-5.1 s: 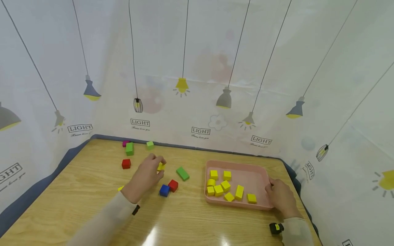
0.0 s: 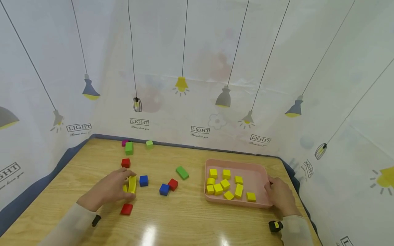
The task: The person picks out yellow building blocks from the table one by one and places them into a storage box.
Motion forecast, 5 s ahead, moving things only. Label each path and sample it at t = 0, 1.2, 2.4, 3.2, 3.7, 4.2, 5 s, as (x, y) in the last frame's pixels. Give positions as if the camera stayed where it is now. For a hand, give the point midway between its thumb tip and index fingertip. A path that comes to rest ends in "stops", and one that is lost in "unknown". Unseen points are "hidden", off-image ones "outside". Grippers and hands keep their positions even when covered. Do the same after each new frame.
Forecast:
yellow arch block: (132, 185) (151, 177) (206, 180) (243, 181) (251, 183) (247, 182) (247, 183)
left hand: (140, 183) (158, 176) (211, 177) (245, 178) (251, 177) (249, 177) (222, 174)

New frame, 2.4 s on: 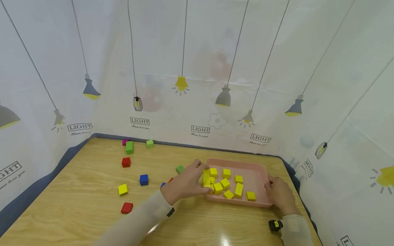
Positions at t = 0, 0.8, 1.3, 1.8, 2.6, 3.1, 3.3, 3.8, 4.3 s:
yellow arch block: (206, 179) (243, 180) (251, 182) (247, 181) stops
left hand: (211, 177) (245, 178) (251, 177) (249, 176) (222, 174) (190, 171) (175, 171) (145, 179) (135, 187)

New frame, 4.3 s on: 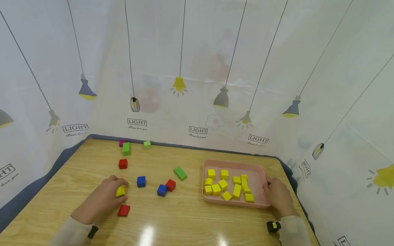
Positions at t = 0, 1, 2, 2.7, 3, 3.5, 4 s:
yellow square block: (121, 191) (131, 185) (188, 185) (230, 188) (243, 189) (259, 192) (258, 194)
left hand: (132, 189) (140, 183) (193, 184) (232, 187) (244, 187) (259, 189) (256, 188)

